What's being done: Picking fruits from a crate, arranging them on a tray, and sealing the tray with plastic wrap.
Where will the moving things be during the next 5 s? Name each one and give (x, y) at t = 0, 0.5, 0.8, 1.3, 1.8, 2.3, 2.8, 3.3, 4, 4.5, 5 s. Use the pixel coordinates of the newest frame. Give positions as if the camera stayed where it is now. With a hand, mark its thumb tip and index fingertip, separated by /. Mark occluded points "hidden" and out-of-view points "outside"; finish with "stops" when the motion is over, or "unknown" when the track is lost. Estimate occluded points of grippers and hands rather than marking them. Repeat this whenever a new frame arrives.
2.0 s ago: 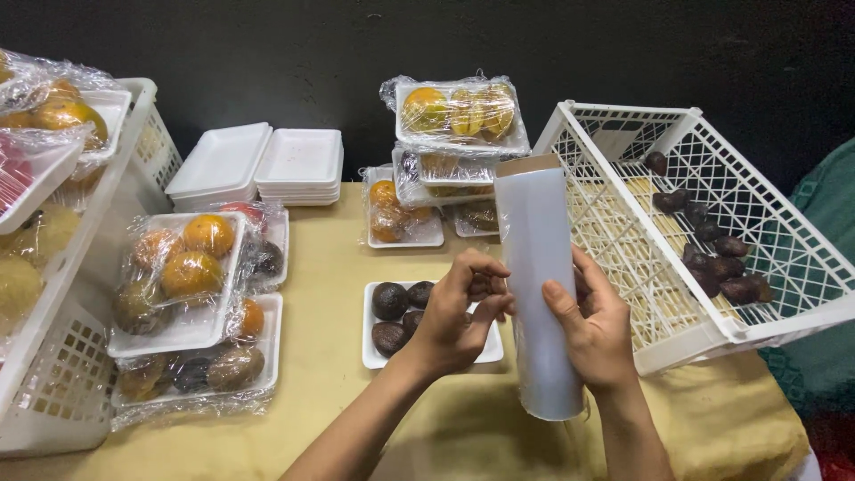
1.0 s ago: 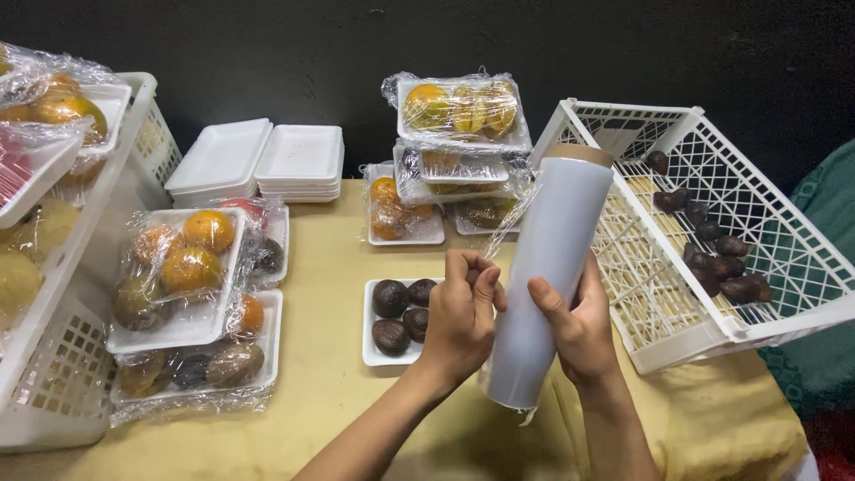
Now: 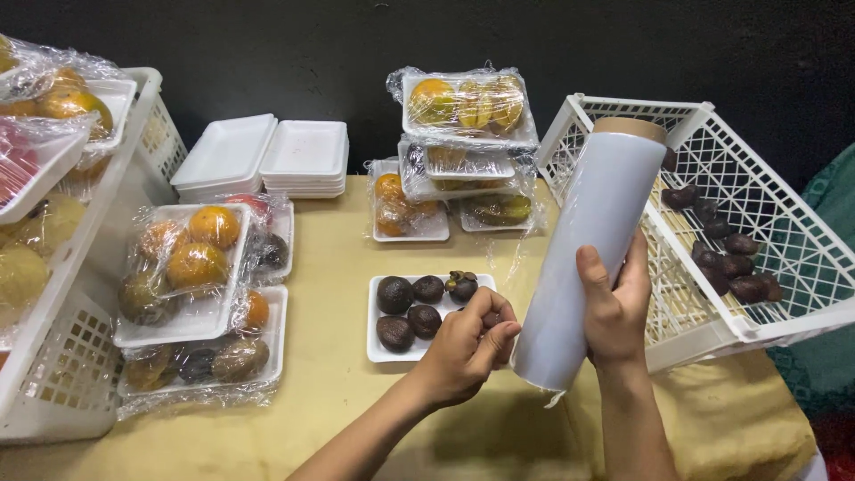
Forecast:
roll of plastic wrap: (588, 255) (566, 263) (567, 271) (577, 282) (559, 279) (561, 274) (553, 294) (558, 288) (580, 301) (588, 300) (589, 311)
left hand: (517, 325)/(507, 330) (517, 285)/(517, 269) (500, 282)/(505, 234) (458, 271)/(452, 217) (446, 303)/(458, 265) (432, 282)/(439, 240) (370, 277)/(372, 225) (330, 292)/(328, 240) (314, 314)/(315, 262) (301, 321)/(301, 268) (292, 337)/(314, 281)
right hand: (586, 250)/(601, 224) (559, 260)/(586, 202) (557, 269)/(585, 207) (566, 285)/(571, 250) (552, 291)/(556, 242) (567, 288)/(566, 240) (545, 294)/(548, 255) (553, 298)/(562, 247) (575, 306)/(589, 250) (586, 295)/(602, 243) (583, 296)/(600, 256)

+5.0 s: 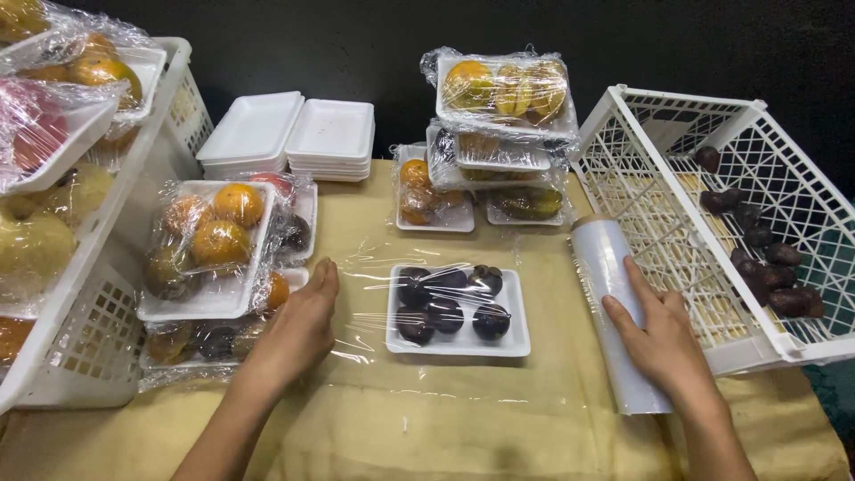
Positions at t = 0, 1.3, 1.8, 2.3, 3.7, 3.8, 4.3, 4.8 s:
roll of plastic wrap: (619, 315) (606, 314) (606, 314) (606, 314) (623, 318) (626, 319) (541, 325) (484, 331)
white foam tray of mangosteens: (457, 310) (458, 308) (464, 307) (485, 284) (526, 261) (529, 260) (521, 241) (499, 240)
left hand: (308, 320)/(331, 266) (445, 315)/(389, 270) (453, 315)/(389, 261) (433, 275)/(396, 240) (478, 243)/(480, 254) (478, 241)/(479, 253) (452, 226)/(459, 234) (433, 229)/(448, 234)
right hand: (611, 298)/(631, 257) (510, 296)/(529, 270) (528, 297)/(541, 266) (557, 291)/(571, 248) (624, 295)/(633, 265) (628, 295)/(637, 267) (549, 269)/(547, 258) (538, 310)/(537, 319)

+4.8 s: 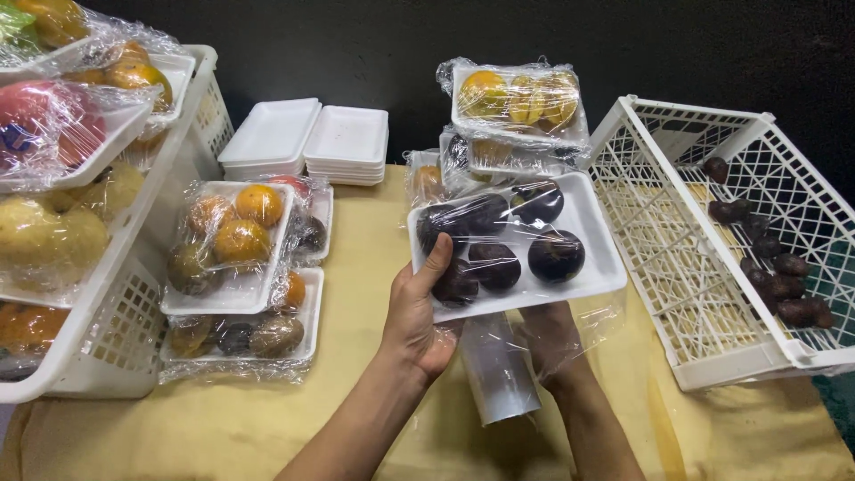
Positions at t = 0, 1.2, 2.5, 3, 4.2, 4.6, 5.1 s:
roll of plastic wrap: (490, 338) (463, 355) (480, 351) (410, 297) (425, 266) (428, 275) (440, 280)
white foam tray of mangosteens: (516, 246) (516, 278) (497, 266) (557, 274) (463, 305) (456, 314) (453, 316)
left hand: (452, 234)/(465, 239) (463, 264)/(467, 268) (453, 292)/(444, 300) (400, 266)/(407, 288) (433, 247)/(432, 229) (442, 253)/(431, 242) (401, 246)/(416, 236)
right hand: (545, 319)/(543, 327) (598, 268)/(547, 253) (581, 275)/(547, 231) (634, 292)/(608, 259) (494, 305)/(502, 269) (474, 306)/(507, 284) (437, 259)/(439, 268)

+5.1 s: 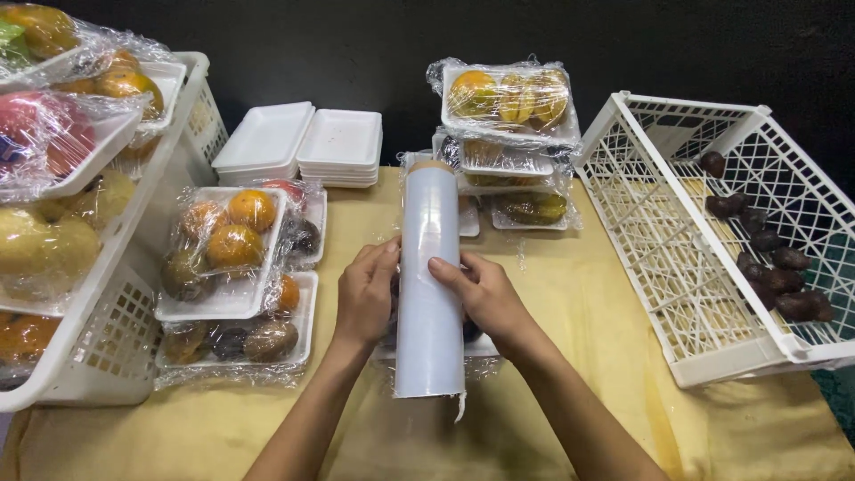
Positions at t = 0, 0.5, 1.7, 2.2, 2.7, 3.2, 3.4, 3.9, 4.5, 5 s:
roll of plastic wrap: (430, 278) (441, 279) (552, 286) (584, 297) (595, 306) stops
left hand: (392, 245)/(408, 235) (416, 286)/(415, 245) (436, 298)/(432, 254) (454, 324)/(438, 258) (457, 328)/(441, 261) (459, 326)/(442, 261) (491, 309)/(482, 248) (545, 290)/(564, 282) (540, 288)/(555, 292) (536, 292)/(555, 291)
right hand: (429, 257)/(431, 266) (432, 258)/(441, 265) (528, 284)/(542, 278) (556, 289)/(586, 268) (579, 274)/(607, 247) (590, 279)/(614, 255) (592, 281)/(616, 258) (595, 292)/(590, 275) (603, 307)/(582, 312) (598, 309)/(570, 308)

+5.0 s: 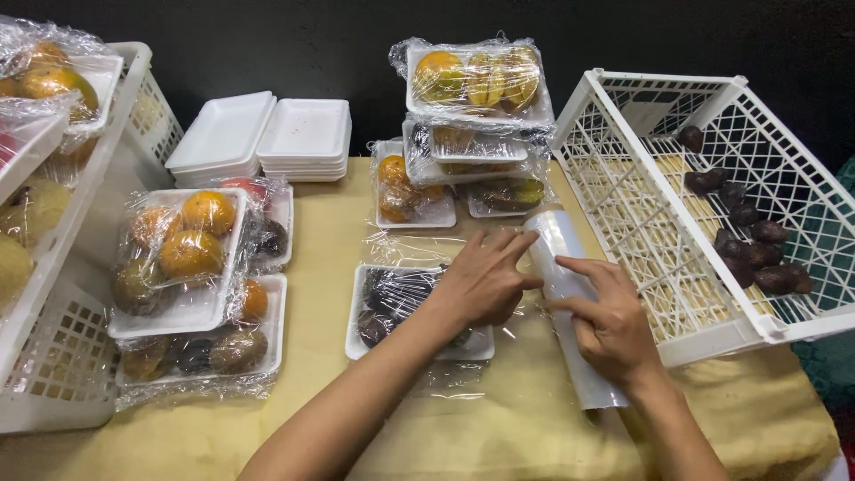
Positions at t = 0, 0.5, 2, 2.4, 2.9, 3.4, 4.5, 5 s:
left hand: (516, 286)/(536, 285) (565, 331)/(561, 296) (505, 423)/(494, 423) (565, 390)/(579, 373) (549, 275)/(550, 273) (503, 244)/(509, 236) (494, 215)/(499, 216) (491, 211)/(497, 209)
right hand: (579, 302)/(551, 303) (561, 295)/(579, 247) (564, 290)/(583, 245) (566, 286)/(584, 247) (570, 285)/(586, 245) (569, 285)/(585, 245) (569, 285)/(583, 244) (585, 283)/(594, 249)

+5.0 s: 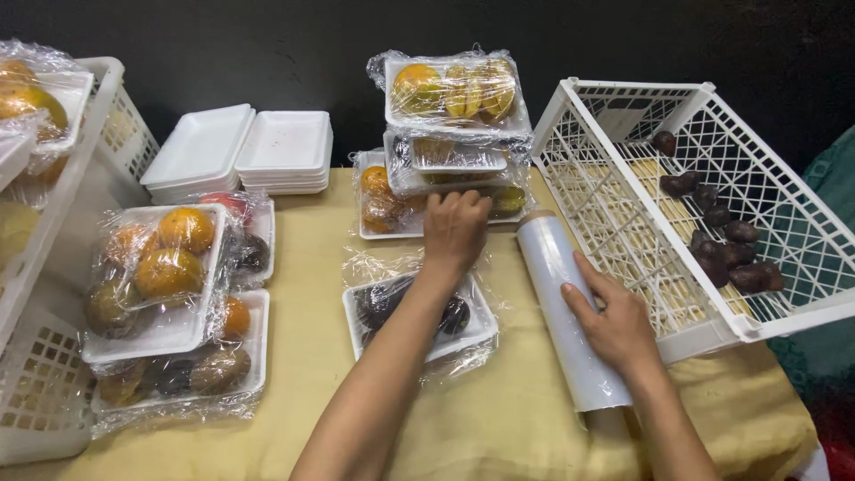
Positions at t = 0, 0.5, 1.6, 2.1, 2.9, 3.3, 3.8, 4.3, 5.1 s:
roll of plastic wrap: (570, 311) (617, 319) stops
white foam tray of mangosteens: (419, 317) (419, 317) (422, 318) (422, 319) (430, 325) (432, 326) (433, 332) (446, 343) (446, 345)
left hand: (474, 217)/(480, 215) (503, 202)/(507, 194) (481, 244)/(474, 251) (480, 231)/(465, 238) (453, 243)/(478, 208) (469, 250)/(491, 230) (486, 238)/(479, 229) (403, 285)/(400, 284) (394, 294)/(421, 280)
right hand: (568, 287)/(575, 253) (519, 294)/(527, 265) (506, 303)/(506, 316) (511, 303)/(517, 323) (503, 309)/(516, 314) (531, 298)/(533, 272) (465, 327)/(494, 263) (488, 309)/(499, 269) (494, 292)/(493, 265)

